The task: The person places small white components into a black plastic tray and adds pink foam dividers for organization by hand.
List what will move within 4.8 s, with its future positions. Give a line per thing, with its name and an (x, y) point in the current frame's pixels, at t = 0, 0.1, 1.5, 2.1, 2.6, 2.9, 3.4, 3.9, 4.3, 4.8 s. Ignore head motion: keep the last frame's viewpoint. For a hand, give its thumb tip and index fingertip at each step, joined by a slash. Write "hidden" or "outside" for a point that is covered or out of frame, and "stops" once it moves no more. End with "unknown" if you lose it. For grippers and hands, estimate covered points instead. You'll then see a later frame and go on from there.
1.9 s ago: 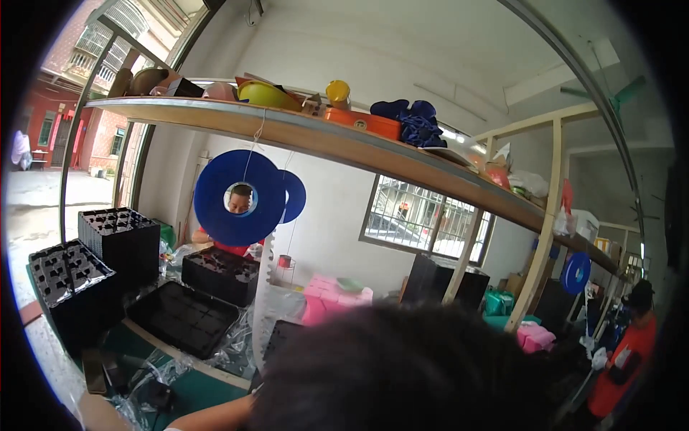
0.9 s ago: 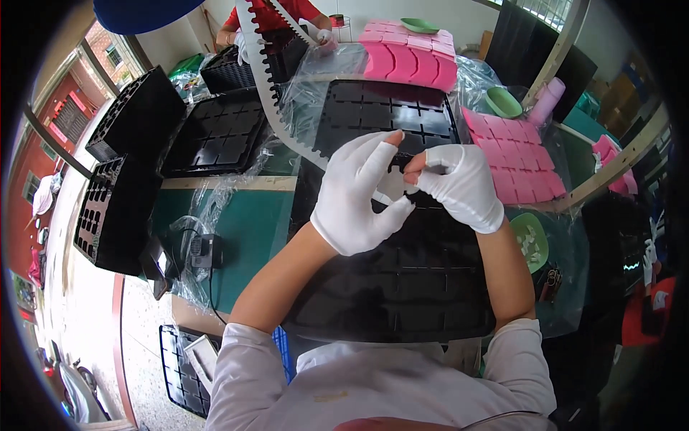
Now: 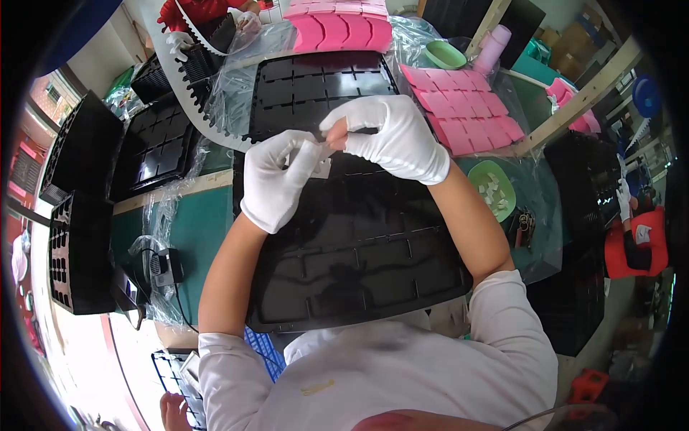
white notched adhesive tab strip: (210, 129) (207, 136) (214, 151) (214, 146) (216, 118) (228, 107) (230, 103) (216, 107) (222, 117) (217, 130)
small white adhesive tab: (326, 145) (324, 144) (268, 165) (336, 167) (429, 174) (513, 206) (508, 201) hidden hidden hidden
left hand: (315, 147)/(320, 151) (311, 143)/(317, 146) (194, 182)/(198, 180) (209, 175)/(218, 179) (265, 169)/(266, 166) (261, 169)/(276, 161) (252, 168)/(253, 167) (247, 153)/(248, 149) (247, 173)/(252, 167) (247, 183)/(244, 171)
right hand: (343, 143)/(334, 133) (340, 144)/(332, 130) (273, 163)/(281, 156) (276, 165)/(283, 158) (441, 167)/(443, 164) (515, 203)/(520, 198) (514, 204)/(515, 206) (514, 153)/(517, 147) (416, 164)/(420, 156) (377, 202)/(383, 194)

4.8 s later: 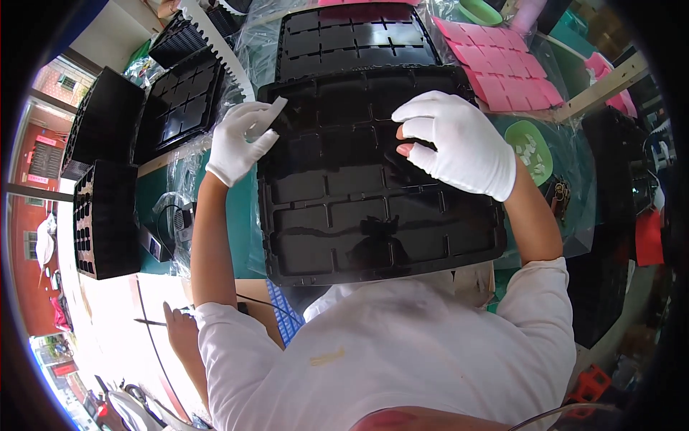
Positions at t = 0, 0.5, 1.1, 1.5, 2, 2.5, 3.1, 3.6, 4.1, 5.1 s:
white notched adhesive tab strip: (239, 78) (232, 78) (263, 134) (259, 143) (260, 147) (260, 151) (257, 156) (243, 146) (241, 127) (247, 131)
left hand: (272, 128)/(269, 116) (255, 105)/(272, 108) (406, 69)/(406, 99) (404, 77)/(411, 109) (399, 77)/(404, 103) (378, 71)/(398, 107) (378, 73)/(392, 107) (367, 85)/(380, 114) (322, 80)/(325, 53) (305, 66)/(363, 112)
right hand: (410, 145)/(415, 137) (407, 126)/(408, 111) (404, 86)/(404, 65) (410, 91)/(408, 77) (402, 92)/(406, 83) (397, 96)/(392, 82) (392, 103)/(395, 95) (380, 115)/(383, 103) (362, 109)/(365, 97) (382, 95)/(395, 70)

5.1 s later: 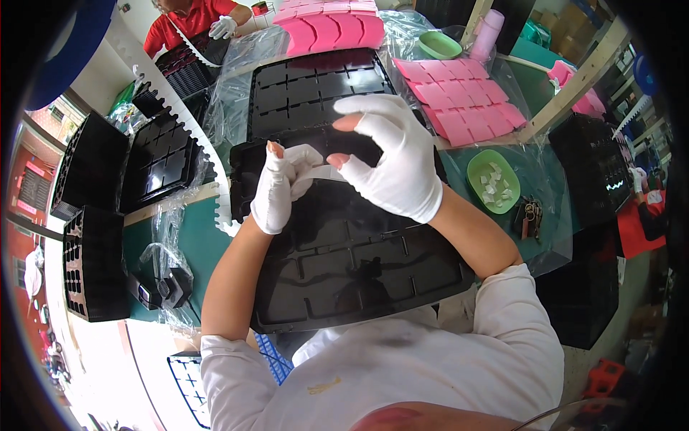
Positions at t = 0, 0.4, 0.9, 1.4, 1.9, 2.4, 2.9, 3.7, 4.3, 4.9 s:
white notched adhesive tab strip: (223, 194) (219, 205) (222, 194) (221, 197) (223, 192) (223, 182) (213, 197) (217, 203) (221, 205) (221, 217)
small white adhesive tab: hidden (317, 163) (342, 139) (354, 163) (400, 125) (404, 145) stops
left hand: (268, 134)/(326, 169) (281, 147)/(346, 157) (267, 137)/(333, 186) (254, 138)/(334, 183) (256, 143)/(326, 193) (239, 136)/(323, 171) (259, 131)/(334, 188) (282, 133)/(333, 161) (329, 156)/(331, 182) (324, 151)/(348, 172)
right hand: (338, 156)/(347, 132) (324, 169)/(324, 161) (357, 142)/(357, 117) (371, 171)/(374, 169) (412, 121)/(412, 120) (409, 147)/(415, 133) (355, 107)/(359, 97) (319, 159)/(323, 154) (345, 166)/(344, 163) (353, 184)/(355, 178)

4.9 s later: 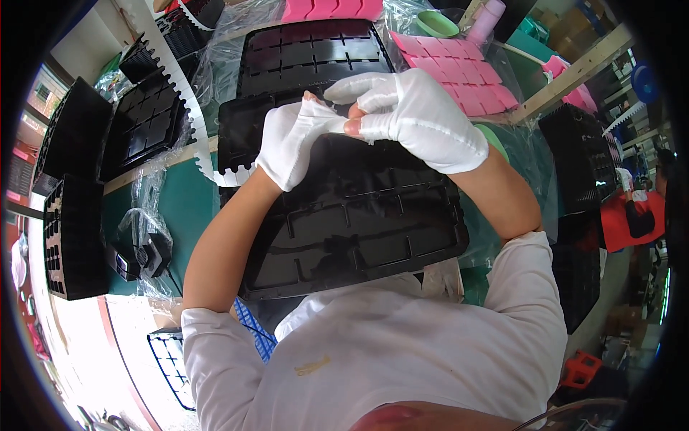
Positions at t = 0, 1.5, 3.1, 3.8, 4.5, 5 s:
white notched adhesive tab strip: (207, 167) (210, 134) (241, 148) (303, 136) (210, 135) (197, 128)
small white adhesive tab: hidden hidden hidden (344, 143) (365, 145) (346, 171)
left hand: (322, 100)/(342, 125) (320, 139)/(301, 122) (325, 181)/(337, 119) (155, 121)/(257, 34) (349, 146)/(347, 142) (294, 88)/(288, 80)
right hand: (352, 130)/(354, 126) (358, 187)/(354, 191) (356, 168)/(360, 147) (371, 153)/(368, 152) (377, 147)/(377, 142) (357, 178)/(351, 169)

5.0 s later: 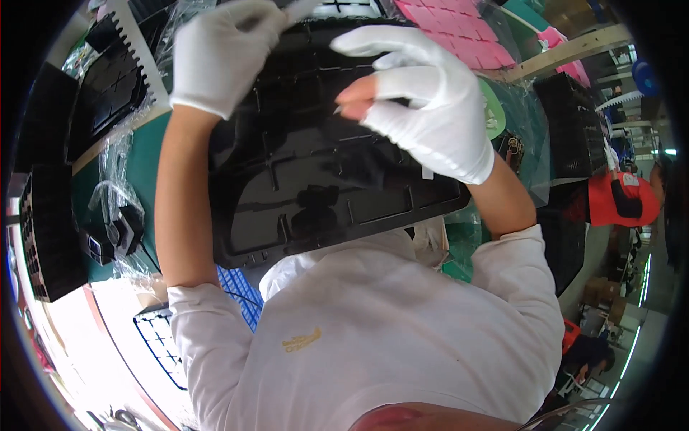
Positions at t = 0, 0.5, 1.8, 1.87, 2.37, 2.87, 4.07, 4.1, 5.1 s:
white notched adhesive tab strip: (154, 81) (158, 92) hidden hidden hidden hidden (146, 102) (145, 98) (147, 83)
small white adhesive tab: (338, 110) (250, 210) (252, 188) (257, 208) (254, 211) (254, 215) (234, 83) (237, 79) (431, 55)
left hand: (270, 21)/(263, 15) (145, 106)/(139, 98) (176, 106)/(177, 110) (177, 106)/(177, 110) (175, 106)/(176, 108) (175, 105)/(176, 108) (178, 106)/(176, 110) (177, 104)/(175, 108) (172, 110)/(169, 113)
right hand: (351, 119)/(344, 108) (255, 206)/(237, 187) (266, 173)/(259, 171) (267, 185)/(261, 182) (260, 203)/(254, 180) (261, 200)/(257, 192) (247, 80)/(249, 73) (246, 74)/(248, 66) (446, 53)/(446, 49)

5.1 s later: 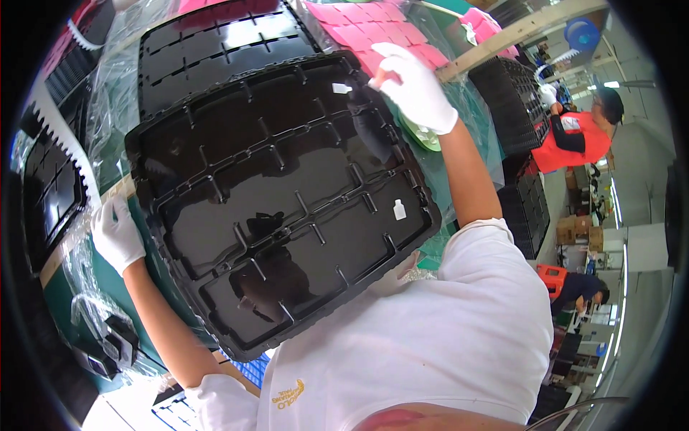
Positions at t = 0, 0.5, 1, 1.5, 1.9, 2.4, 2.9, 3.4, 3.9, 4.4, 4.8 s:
small white adhesive tab: (341, 88) (341, 88) (335, 90) (400, 119) (365, 101) (325, 84) (326, 86) (325, 84) (325, 85) (410, 52) hidden
small white adhesive tab: (374, 84) (416, 96) hidden hidden hidden hidden hidden hidden hidden hidden hidden
left hand: (120, 198)/(116, 201) (116, 200)/(112, 202) (112, 206)/(108, 210) (107, 203)/(101, 204) (112, 200)/(107, 203) (117, 200)/(112, 201) (117, 201)/(112, 202) (119, 200)/(115, 202) (120, 201)/(118, 201) (122, 201)/(118, 200) (113, 204)/(109, 190)
right hand: (389, 79)/(388, 75) (419, 97)/(425, 97) (356, 92)/(349, 88) (413, 117)/(410, 115) (347, 88)/(349, 87) (348, 104)/(337, 92) (343, 97)/(335, 86) (342, 97)/(335, 87) (342, 89)/(338, 87) (417, 58)/(413, 58) (435, 140)/(439, 135)

